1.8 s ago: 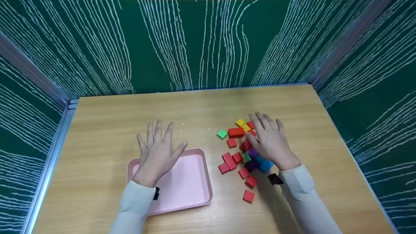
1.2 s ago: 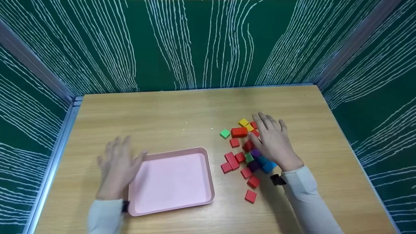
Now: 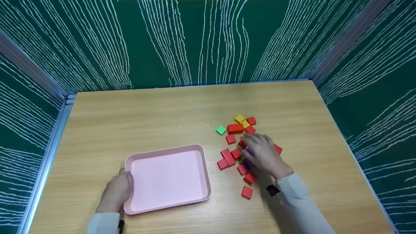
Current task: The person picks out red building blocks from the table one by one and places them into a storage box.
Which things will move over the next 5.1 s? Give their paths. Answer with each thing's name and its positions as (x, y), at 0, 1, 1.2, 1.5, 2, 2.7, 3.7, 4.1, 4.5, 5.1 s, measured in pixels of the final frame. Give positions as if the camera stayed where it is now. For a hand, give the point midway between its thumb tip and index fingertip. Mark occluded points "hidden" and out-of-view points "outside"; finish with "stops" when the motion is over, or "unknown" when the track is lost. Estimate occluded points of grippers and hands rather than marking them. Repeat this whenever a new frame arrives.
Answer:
red cube block: (236, 154) (234, 151) (226, 149) (206, 146) (193, 152) (193, 158) stops
long red block: (278, 150) (278, 150) (278, 150) (278, 150) (278, 150) (278, 150) (278, 150) (278, 150) (273, 148) (271, 144)
right hand: (250, 144) (244, 149) (236, 147) (217, 146) (203, 150) (202, 157) (258, 139) (284, 143) (283, 148) (282, 144)

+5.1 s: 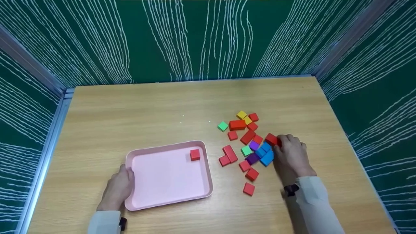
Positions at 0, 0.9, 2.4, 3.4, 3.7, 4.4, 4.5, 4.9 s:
long red block: (274, 140) (208, 146) (191, 171) stops
red cube block: (252, 174) (252, 174) (252, 174) (252, 174) (249, 177) (248, 171) (243, 170) (213, 172)
right hand: (285, 141) (218, 147) (201, 168) (255, 160) (257, 166) (255, 169) (249, 168) (219, 172)

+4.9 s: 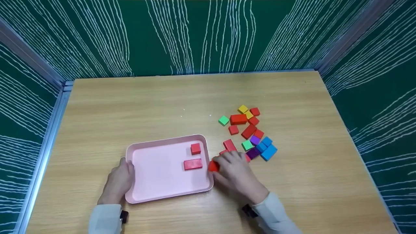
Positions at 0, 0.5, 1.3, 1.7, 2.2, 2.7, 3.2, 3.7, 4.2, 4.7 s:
red cube block: (214, 166) (200, 172) (199, 175) stops
long red block: (230, 146) (230, 146) (230, 146) (230, 146) (230, 146) (230, 148) (230, 146) (232, 144) (202, 152) (182, 170)
right hand: (220, 166) (206, 171) (205, 174) (209, 171) (233, 156) (238, 153) (235, 155) (236, 153) (207, 164) (187, 180)

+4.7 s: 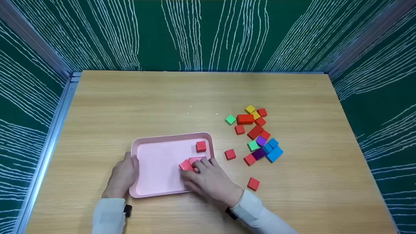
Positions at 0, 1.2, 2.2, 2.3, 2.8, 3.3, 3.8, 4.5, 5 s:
red cube block: (230, 154) (230, 154) (230, 154) (230, 154) (227, 148) (195, 146) (192, 151) stops
right hand: (192, 178) (200, 171) (233, 161) (233, 162) (229, 157) (199, 158) (195, 160) (208, 147) (246, 121)

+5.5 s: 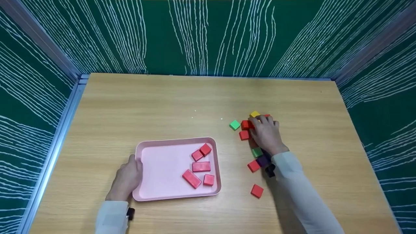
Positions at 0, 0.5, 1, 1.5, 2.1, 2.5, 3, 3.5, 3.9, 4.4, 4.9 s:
long red block: (248, 124) (247, 123) (208, 134) (182, 151) (181, 158) stops
long red block: (260, 138) (260, 138) (260, 138) (260, 138) (260, 138) (260, 138) (260, 138) (259, 138) (259, 138) (250, 137) (202, 155)
right hand: (258, 123) (257, 122) (219, 133) (193, 149) (191, 157) (194, 151) (236, 136) (266, 135) (264, 136) (255, 135) (209, 153)

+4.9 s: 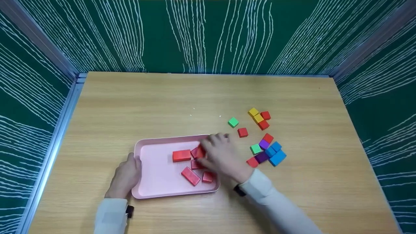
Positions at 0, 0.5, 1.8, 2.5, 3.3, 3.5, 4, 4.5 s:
long red block: (201, 153) (174, 172) (176, 177) stops
red cube block: (243, 133) (243, 133) (243, 133) (243, 133) (239, 131) (230, 131) (195, 140) (188, 146)
right hand: (207, 150) (180, 172) (199, 156) (246, 128) (246, 130) (236, 131) (202, 139) (196, 143)

